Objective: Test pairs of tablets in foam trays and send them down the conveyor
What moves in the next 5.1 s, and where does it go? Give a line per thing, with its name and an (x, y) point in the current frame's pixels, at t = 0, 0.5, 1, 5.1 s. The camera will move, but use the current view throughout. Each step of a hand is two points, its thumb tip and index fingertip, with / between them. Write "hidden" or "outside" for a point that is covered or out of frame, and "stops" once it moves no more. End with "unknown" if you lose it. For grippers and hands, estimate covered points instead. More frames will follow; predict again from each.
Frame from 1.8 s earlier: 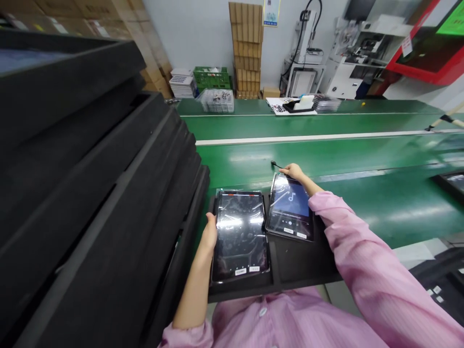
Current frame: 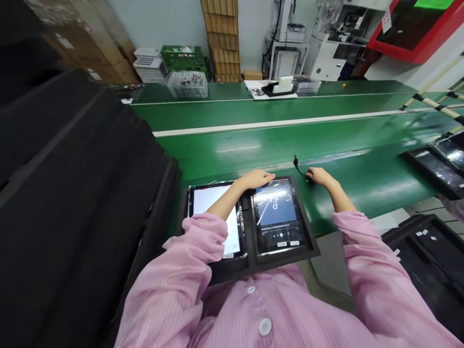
film-wrapped tablet: (278, 217) (346, 127) stops
short black adapter cable: (359, 156) (341, 195) stops
left hand: (276, 174)/(272, 183) (223, 275)/(213, 247) (228, 274)/(215, 255) (71, 243)/(138, 196)
right hand: (305, 171)/(307, 175) (289, 265)/(286, 251) (289, 260)/(285, 245) unknown

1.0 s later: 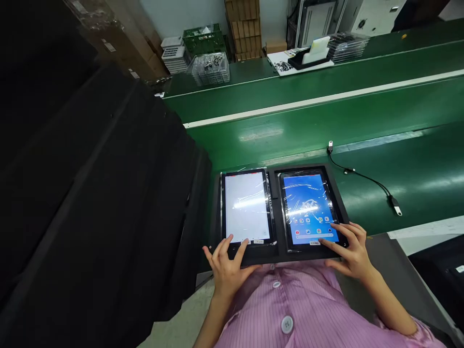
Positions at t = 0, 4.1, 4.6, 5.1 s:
black foam tray with two tablets: (276, 213) hidden (389, 103) (389, 103)
black foam tray with two tablets: hidden (265, 136) (273, 181) (278, 212)
left hand: (259, 261)/(246, 242) (130, 231)/(177, 188) unknown

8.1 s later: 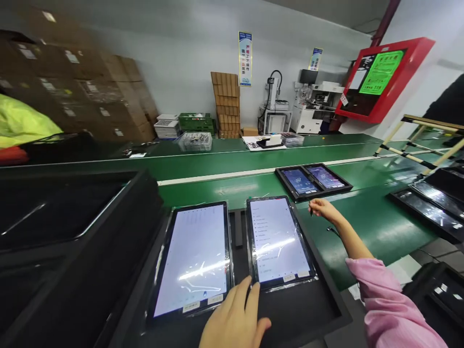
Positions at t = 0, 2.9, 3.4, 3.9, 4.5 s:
short black adapter cable: (312, 209) (262, 194) stops
short black adapter cable: (334, 231) (346, 242) (318, 206) (200, 202) (205, 201)
right hand: (305, 204)/(309, 208) (345, 245)/(350, 243) (302, 187)/(302, 189) (187, 202)/(188, 202) (188, 207)/(190, 207)

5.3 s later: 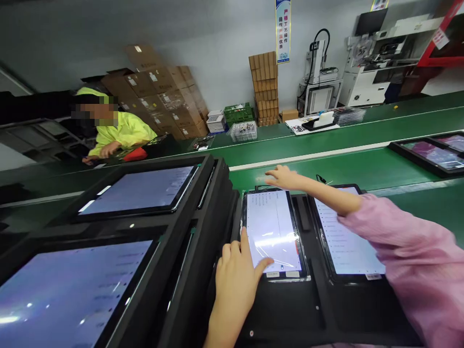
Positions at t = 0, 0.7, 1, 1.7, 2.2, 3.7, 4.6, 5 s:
left hand: (259, 256)/(242, 230) (253, 255)/(232, 232) (256, 259)/(238, 233) (264, 261)/(252, 234) (263, 249)/(250, 228) (228, 300)/(215, 271) (268, 281)/(237, 249) (268, 286)/(235, 250)
right hand: (266, 183)/(266, 180) (380, 259)/(366, 272) (382, 261)/(369, 272) (390, 254)/(370, 262) (386, 224)/(359, 220) (379, 218)/(367, 195) (286, 207)/(276, 190) (287, 203)/(278, 186)

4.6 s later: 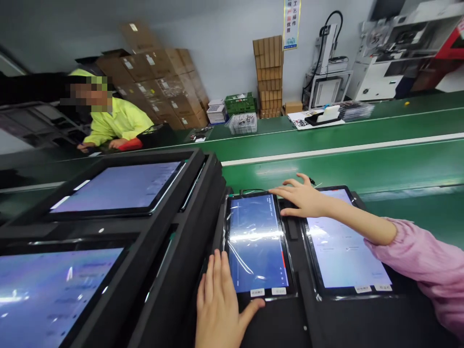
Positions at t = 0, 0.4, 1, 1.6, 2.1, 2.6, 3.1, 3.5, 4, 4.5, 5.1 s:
left hand: (256, 288)/(223, 255) (256, 291)/(221, 255) (255, 308)/(227, 255) (234, 255)/(230, 226) (229, 266)/(228, 229) (229, 262)/(221, 233) (263, 308)/(264, 257) (237, 265)/(232, 228) (231, 263)/(232, 233) stops
right hand: (279, 211)/(270, 191) (280, 207)/(272, 187) (395, 233)/(366, 219) (382, 244)/(343, 231) (400, 242)/(355, 227) (396, 241)/(354, 226) (380, 236)/(346, 226) (365, 239)/(342, 238) (368, 238)/(350, 246) (373, 236)/(356, 244) (372, 237)/(352, 245)

